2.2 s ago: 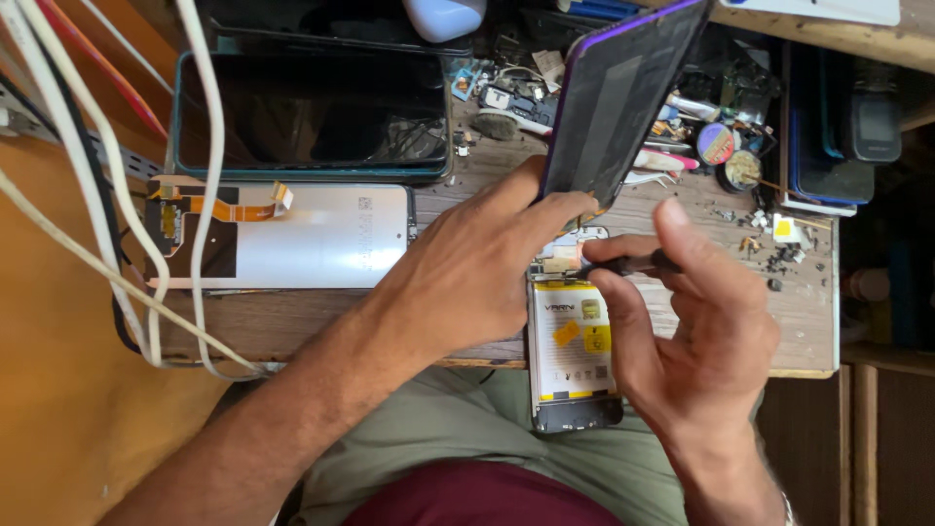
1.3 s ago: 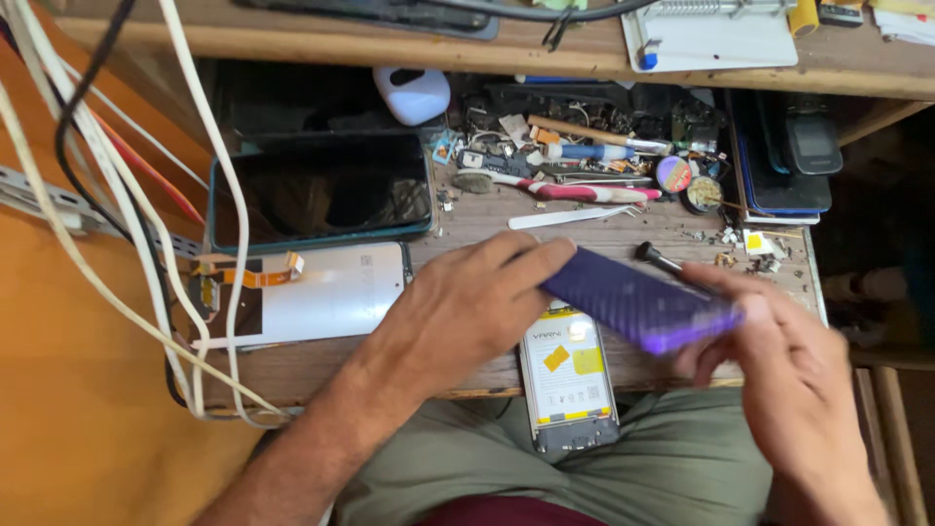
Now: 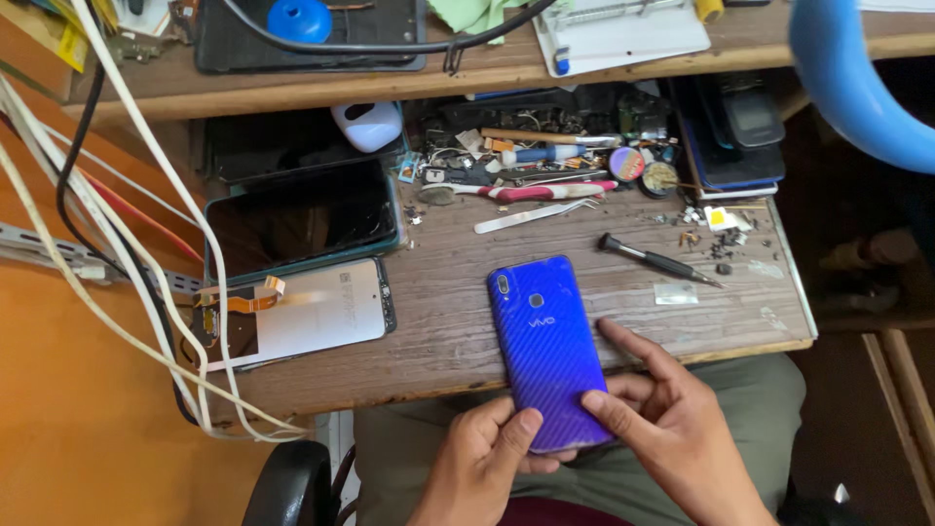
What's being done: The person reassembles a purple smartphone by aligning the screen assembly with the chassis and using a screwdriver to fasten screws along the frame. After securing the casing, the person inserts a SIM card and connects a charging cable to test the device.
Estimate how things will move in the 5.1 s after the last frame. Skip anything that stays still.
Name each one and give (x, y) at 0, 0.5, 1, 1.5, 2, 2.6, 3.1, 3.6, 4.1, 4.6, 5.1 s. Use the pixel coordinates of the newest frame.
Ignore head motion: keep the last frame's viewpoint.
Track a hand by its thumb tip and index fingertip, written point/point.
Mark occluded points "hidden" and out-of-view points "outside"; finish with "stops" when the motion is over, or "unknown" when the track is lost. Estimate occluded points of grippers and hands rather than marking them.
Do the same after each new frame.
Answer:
purple phone back cover: (549, 354) outside outside outside outside outside outside outside outside outside outside
smartphone with black screen: (549, 354) outside outside outside outside outside outside outside outside outside outside
left hand: (530, 411)/(556, 411) outside outside outside outside outside outside outside outside outside outside
right hand: (595, 404)/(603, 334) outside/(675, 510) outside outside outside outside outside outside outside outside outside

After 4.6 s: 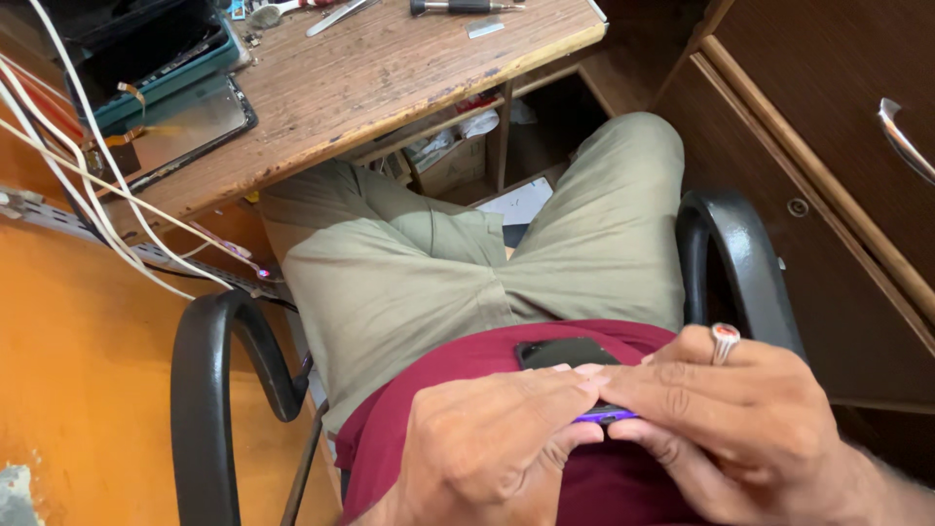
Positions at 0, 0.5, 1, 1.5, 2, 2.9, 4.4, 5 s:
purple phone back cover: (605, 416) (619, 426) (607, 428) (593, 395) (603, 373) (571, 410) (598, 392) (606, 413)
smartphone with black screen: (580, 368) (573, 368) (559, 363) (564, 350) (578, 346) (571, 383) (592, 376) (582, 382)
left hand: (593, 425)/(586, 383) (590, 445)/(579, 409) (576, 434)/(568, 403) (562, 407)/(565, 372) (569, 385)/(563, 357) (555, 443)/(540, 382) (554, 408)/(546, 387) (532, 422)/(541, 384)
right hand: (617, 416)/(600, 378) (610, 443)/(609, 391) (596, 442)/(594, 396) (597, 407)/(594, 365) (593, 380)/(592, 354) (600, 411)/(588, 376) (633, 402)/(629, 362) (695, 355)/(649, 339)

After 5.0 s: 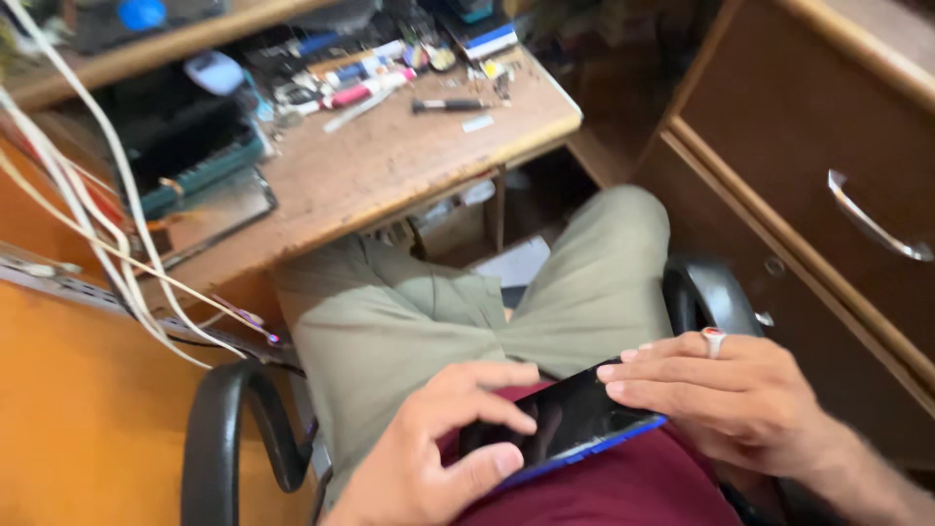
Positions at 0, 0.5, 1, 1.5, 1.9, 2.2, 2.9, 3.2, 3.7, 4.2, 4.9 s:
purple phone back cover: (584, 451) (460, 253) (453, 310) (446, 317) (458, 324) (453, 325) (458, 332) (475, 333) (513, 359) (508, 368) (510, 373)
smartphone with black screen: (562, 424) (473, 268) (468, 328) (466, 342) (479, 339) (475, 342) (480, 347) (489, 351) (512, 378) (509, 379) (513, 386)
small SIM card tray: hidden hidden outside outside outside outside outside outside (615, 237) (466, 341) hidden
left hand: (518, 461)/(525, 426) (453, 322)/(449, 278) (457, 338)/(457, 301) (450, 353)/(455, 323) (472, 359)/(483, 343) (468, 361)/(487, 354) (466, 362)/(481, 349) (468, 362)/(474, 335) (490, 385)/(476, 380) (484, 399)/(467, 397) (473, 414)/(472, 396)
right hand: (663, 396)/(620, 382) (539, 236)/(510, 179) (540, 263)/(524, 225) outside outside outside outside outside (673, 247)/(657, 235) (541, 359)/(523, 361) (551, 360)/(539, 361)

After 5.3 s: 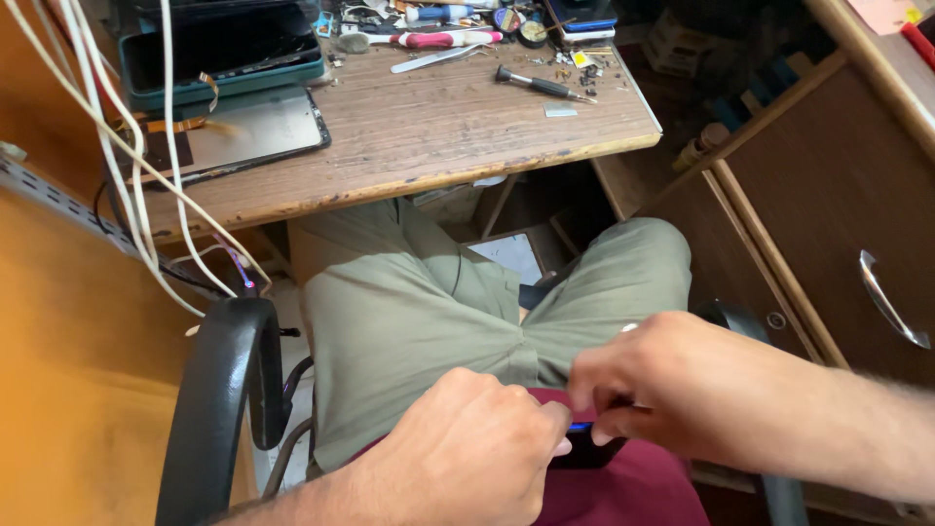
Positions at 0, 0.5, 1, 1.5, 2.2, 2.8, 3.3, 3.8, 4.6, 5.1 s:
smartphone with black screen: (583, 446) (578, 440) (578, 432) (576, 438) hidden hidden hidden (416, 170) (500, 141) (551, 107)
cream charging cable: (131, 153) (131, 153) (131, 153) (131, 153) (131, 153) (131, 153) hidden hidden (481, 51) (379, 215)
left hand: (551, 456)/(521, 449) (558, 442)/(527, 440) (556, 434)/(527, 432) (552, 436)/(528, 436) unknown
right hand: (610, 435)/(600, 411) (604, 425)/(618, 395) (618, 416)/(609, 381) (619, 451)/(596, 416) unknown

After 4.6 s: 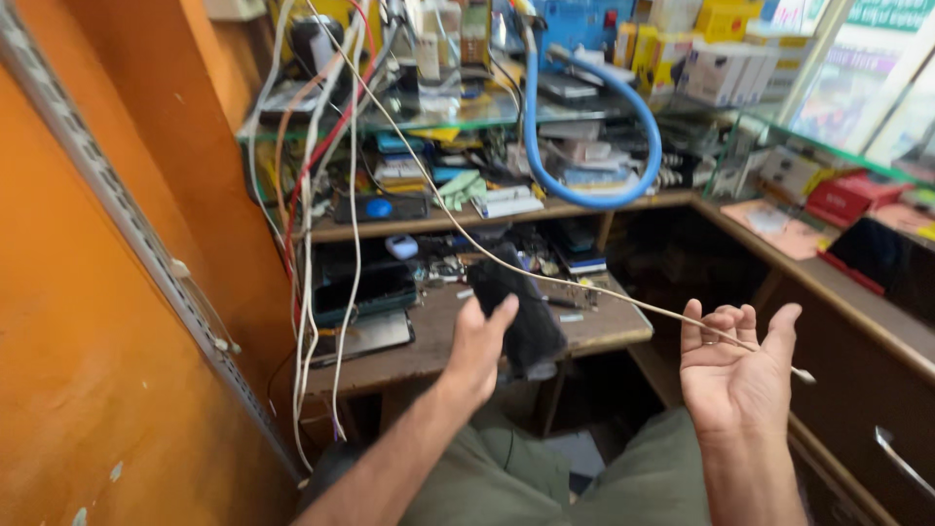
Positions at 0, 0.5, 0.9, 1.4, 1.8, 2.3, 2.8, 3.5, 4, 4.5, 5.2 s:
smartphone with black screen: (517, 314) (543, 293) (554, 299) (545, 302) (557, 295) (556, 297) (553, 292) (553, 295) (553, 299) (552, 297) (551, 308)
cream charging cable: (504, 263) (442, 367) (403, 404) (387, 416) (387, 427) (382, 422) (385, 426) (378, 420) (368, 415) (370, 410) (361, 428)
left hand: (513, 304)/(515, 290) (537, 288)/(541, 278) (546, 290)/(553, 286) (543, 294)/(544, 279) (556, 294)/(546, 275) (557, 296)/(546, 272) (559, 300)/(541, 271) (557, 302)/(540, 271) (558, 304)/(548, 276) (563, 308)/(540, 268) (537, 285)/(546, 269)
right hand: (802, 307)/(752, 311) (769, 351)/(721, 328) (629, 381)/(637, 327) (609, 385)/(585, 363) (619, 378)/(579, 377) (616, 376)/(578, 376) (611, 379)/(573, 383) (599, 385)/(574, 372) (595, 385)/(573, 380) (596, 384)/(578, 373) (581, 393)/(589, 343)

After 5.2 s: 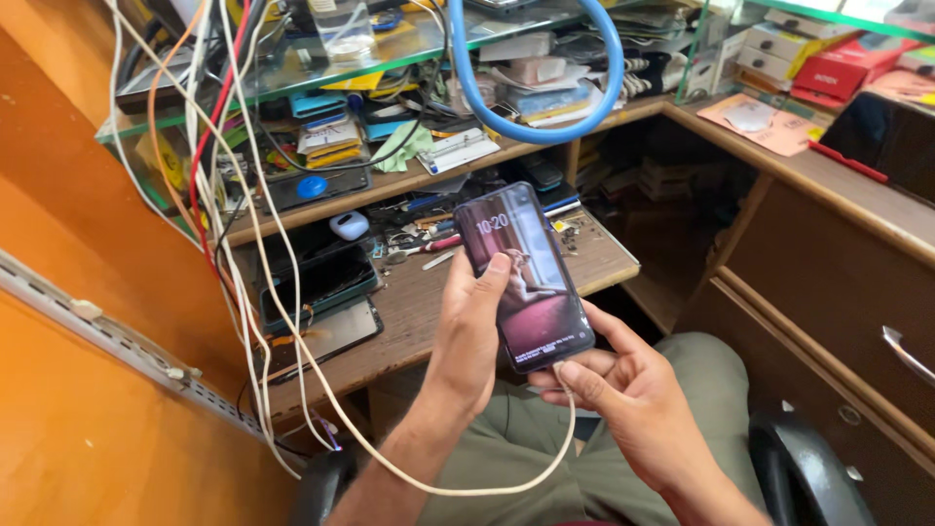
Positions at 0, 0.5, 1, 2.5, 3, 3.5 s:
smartphone with black screen: (523, 278) (534, 276) (539, 275) (790, 13) outside outside
cream charging cable: (351, 427) (340, 434) (329, 433) (474, 219) (480, 196) (455, 174)
left hand: (501, 257)/(510, 235) (504, 261)/(523, 236) (504, 268)/(530, 234) (567, 329)/(567, 311) (482, 315)/(516, 265) (320, 112)/(364, 131)
right hand: (568, 363)/(571, 305) (570, 372)/(565, 325) (572, 380)/(570, 330) (776, 65)/(772, 45) outside outside/(763, 9)

